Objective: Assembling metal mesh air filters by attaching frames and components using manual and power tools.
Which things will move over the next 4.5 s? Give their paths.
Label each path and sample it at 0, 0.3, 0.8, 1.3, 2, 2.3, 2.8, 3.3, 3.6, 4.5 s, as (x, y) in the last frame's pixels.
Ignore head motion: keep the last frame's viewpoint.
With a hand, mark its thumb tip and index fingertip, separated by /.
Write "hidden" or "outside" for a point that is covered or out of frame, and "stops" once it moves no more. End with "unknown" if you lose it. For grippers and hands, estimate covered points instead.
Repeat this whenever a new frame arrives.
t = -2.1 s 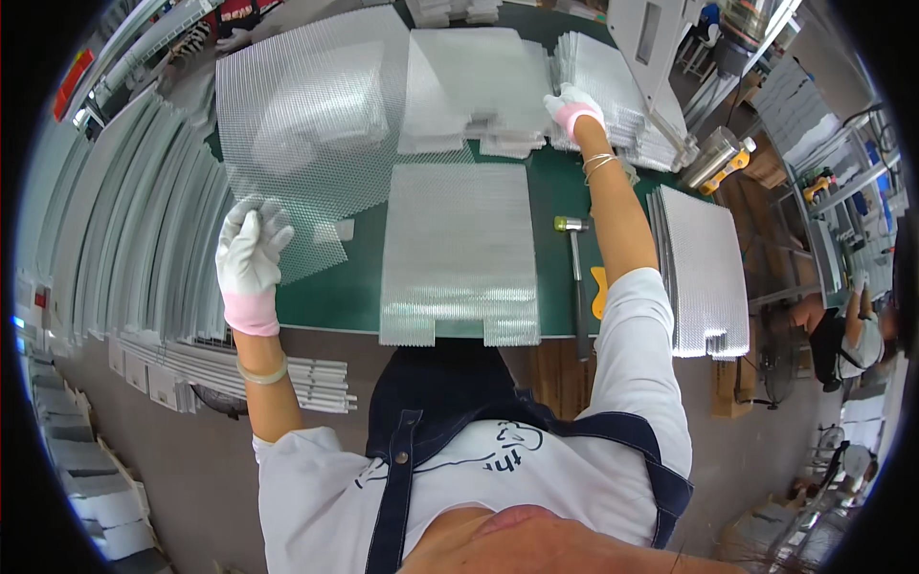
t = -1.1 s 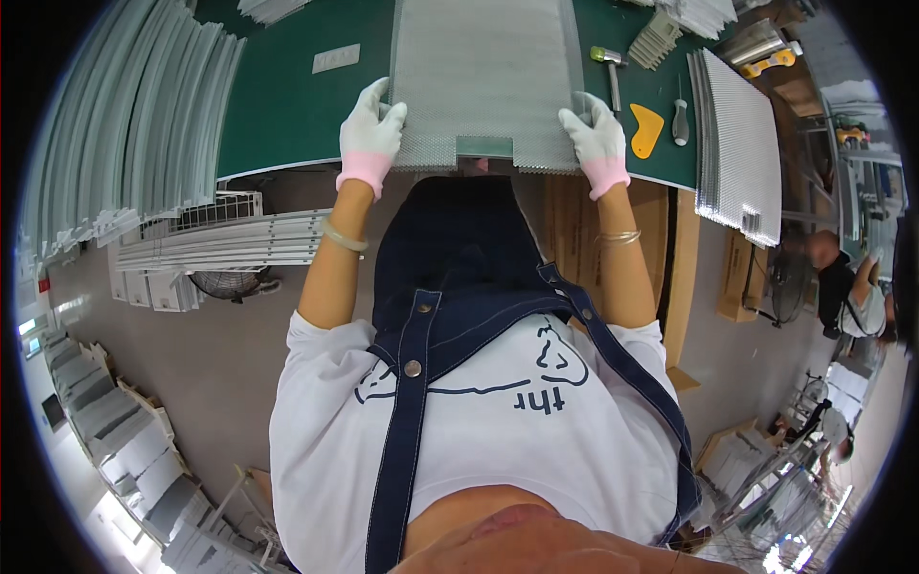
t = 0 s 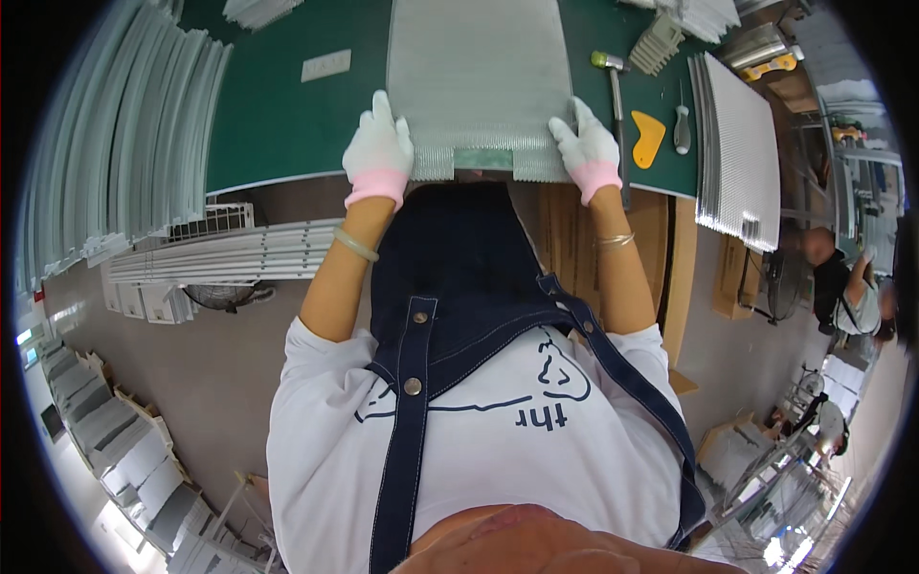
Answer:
rectangular metal mesh sheet: (480, 83) (479, 78) (477, 83) (508, 95) (508, 95) (508, 95) (508, 95) (508, 95) (508, 95) hidden
notched layered mesh stack: (480, 83) (480, 78) (477, 83) (508, 95) (508, 95) (508, 95) (508, 95) (508, 95) (508, 95) hidden
shiny notched metal mesh sheet: (741, 149) (741, 149) (741, 149) (741, 149) (741, 149) (734, 150) (732, 146) (763, 176) (754, 183) (486, 77)
left hand: (399, 123)/(377, 96) (403, 124)/(380, 100) (398, 126)/(377, 100) (384, 131)/(394, 113) (402, 120)/(386, 108) (399, 116)/(399, 98) (693, 176)/(692, 135) (730, 154)/(715, 115) (699, 159)/(703, 121) (403, 122)/(371, 83)
right hand: (551, 121)/(573, 101) (556, 122)/(577, 102) (552, 122)/(580, 104) (588, 135)/(592, 113) (755, 221)/(777, 219) (752, 216)/(773, 214) (760, 207)/(768, 206) (802, 234)/(806, 218) (768, 295)/(779, 265) (572, 140)/(586, 126)

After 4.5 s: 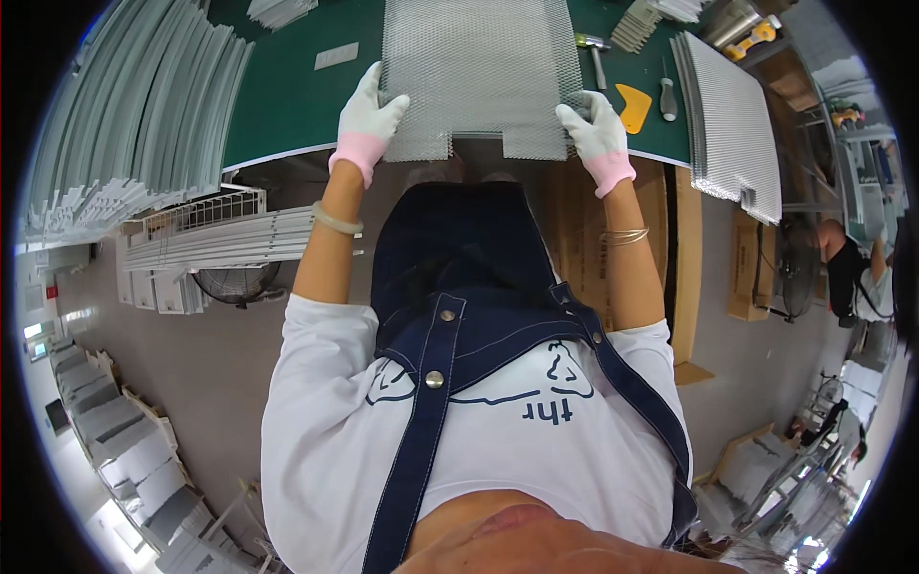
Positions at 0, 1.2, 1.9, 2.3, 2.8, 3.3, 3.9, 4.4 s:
shiny notched metal mesh sheet: (480, 65) (481, 85) (479, 82) (474, 74) (473, 72) (468, 71) (477, 77) (476, 80)
left hand: (403, 100)/(376, 69) (416, 108)/(384, 78) (413, 112)/(384, 81) (414, 118)/(400, 92) (429, 168)/(430, 184) (420, 145)/(432, 149) (426, 150)/(436, 153) (436, 148)/(447, 155)
right hand: (559, 109)/(574, 100) (555, 117)/(566, 109) (547, 120)/(572, 112) (538, 124)/(567, 114) (525, 132)/(545, 122) (526, 120)/(537, 116) (649, 31)/(658, 30) (497, 189)/(485, 195)

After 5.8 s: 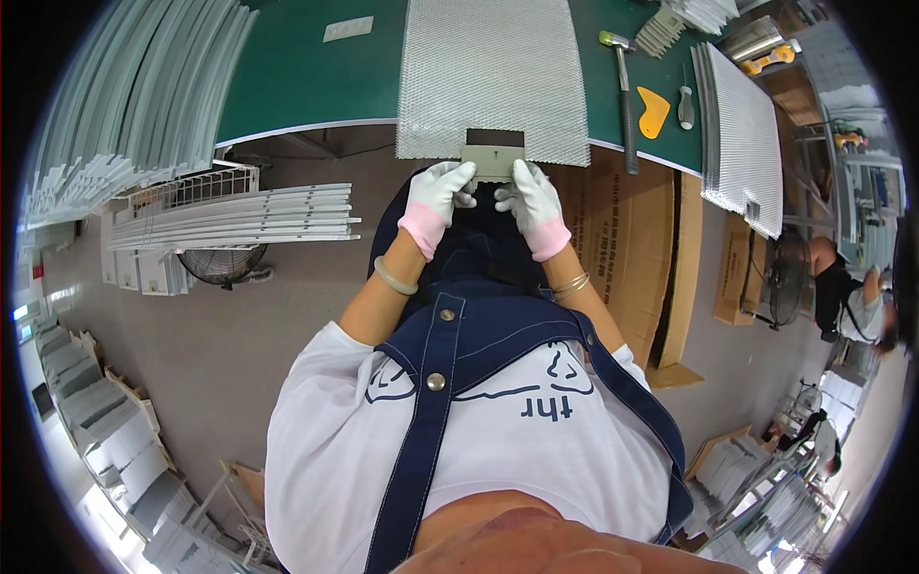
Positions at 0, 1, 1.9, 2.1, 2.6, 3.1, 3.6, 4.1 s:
left hand: (471, 165)/(472, 174) (458, 167)/(458, 178) (455, 160)/(458, 164) (477, 160)/(483, 154) (443, 142)/(461, 143) (440, 144)/(444, 142) (479, 153)/(483, 149) (478, 153)/(479, 146)
right hand: (520, 163)/(509, 164) (526, 159)/(524, 167) (523, 163)/(519, 173) (525, 164)/(522, 178) (524, 174)/(513, 180) (508, 161)/(491, 157) (531, 161)/(521, 173) (526, 168)/(518, 178)

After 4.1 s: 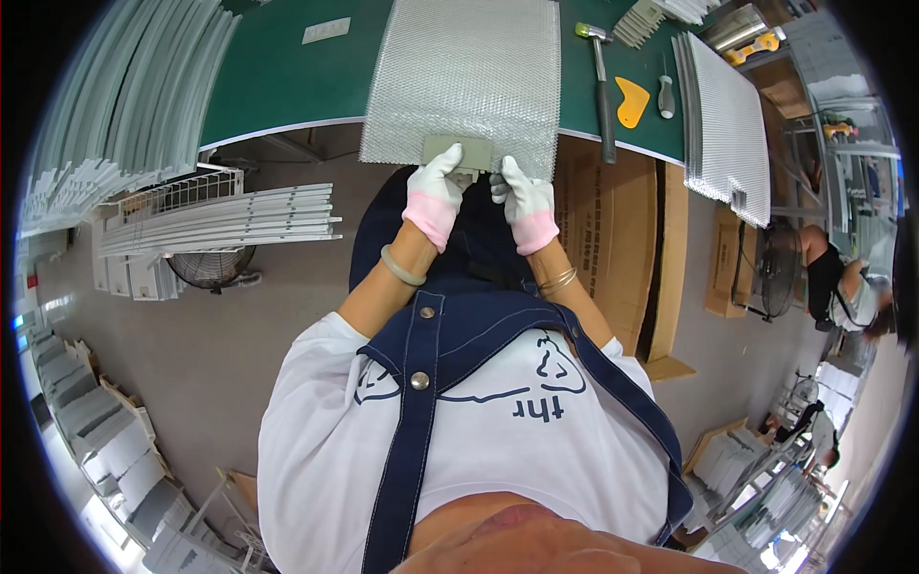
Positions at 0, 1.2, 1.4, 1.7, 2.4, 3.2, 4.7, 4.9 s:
shiny notched metal mesh sheet: (465, 77) (440, 85) (439, 85) (439, 84) (439, 84) (461, 66) (461, 60) (466, 61)
gray-green plastic latch: (458, 154) (426, 162) (424, 162) (424, 162) (424, 160) (458, 143) (464, 140) (465, 137)
left hand: (454, 149)/(456, 143) (425, 151)/(421, 149) (424, 147)/(421, 151) (425, 144)/(422, 146) (411, 148)/(422, 139) (374, 134)/(383, 143) (390, 48)/(372, 34) (394, 48)/(380, 34)
right hand: (503, 162)/(496, 173) (415, 124)/(398, 93) (416, 124)/(398, 94) (416, 123)/(398, 93) (416, 123)/(397, 91) (561, 145)/(549, 163) (541, 63)/(553, 50) (539, 61)/(552, 47)

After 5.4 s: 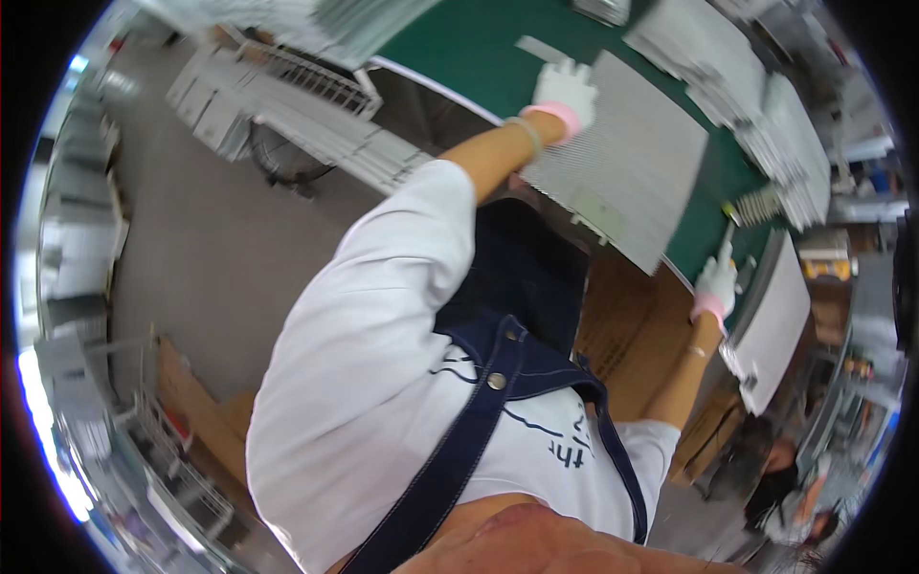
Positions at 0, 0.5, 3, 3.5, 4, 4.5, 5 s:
bent aluminum frame strip: hidden hidden (640, 312) (621, 321) (605, 330) stops
left hand: (583, 100)/(584, 93) (401, 126)/(397, 120) (516, 199)/(514, 192) (498, 190)/(486, 143) (639, 236)/(639, 241) (628, 223)/(629, 229) (644, 228)/(642, 233)
right hand: (707, 265)/(721, 256) (655, 285)/(655, 268) (698, 220)/(676, 209) (687, 229)/(674, 220) (662, 261)/(662, 244) (648, 253)/(643, 241) (647, 252)/(641, 239)

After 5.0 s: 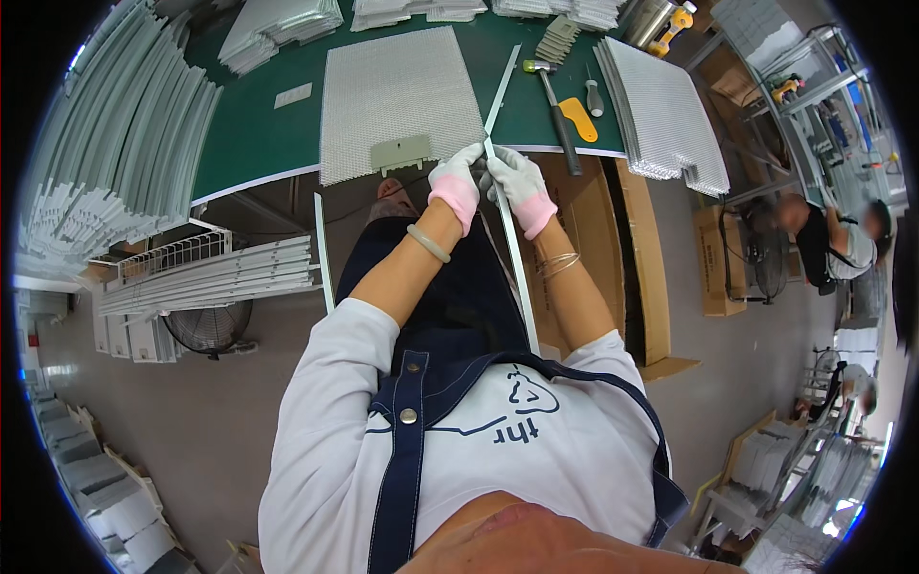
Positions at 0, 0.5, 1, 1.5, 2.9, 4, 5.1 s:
left hand: (476, 146)/(480, 151) (475, 161)/(483, 168) (318, 195)/(327, 193) (323, 185)/(335, 179) (343, 166)/(346, 176) (350, 163)/(351, 174) (339, 185)/(346, 183)
right hand: (490, 160)/(480, 155) (481, 140)/(480, 146) (488, 143)/(487, 150) (490, 143)/(488, 150) (493, 144)/(493, 152) (492, 146)/(492, 151) (479, 152)/(481, 155)

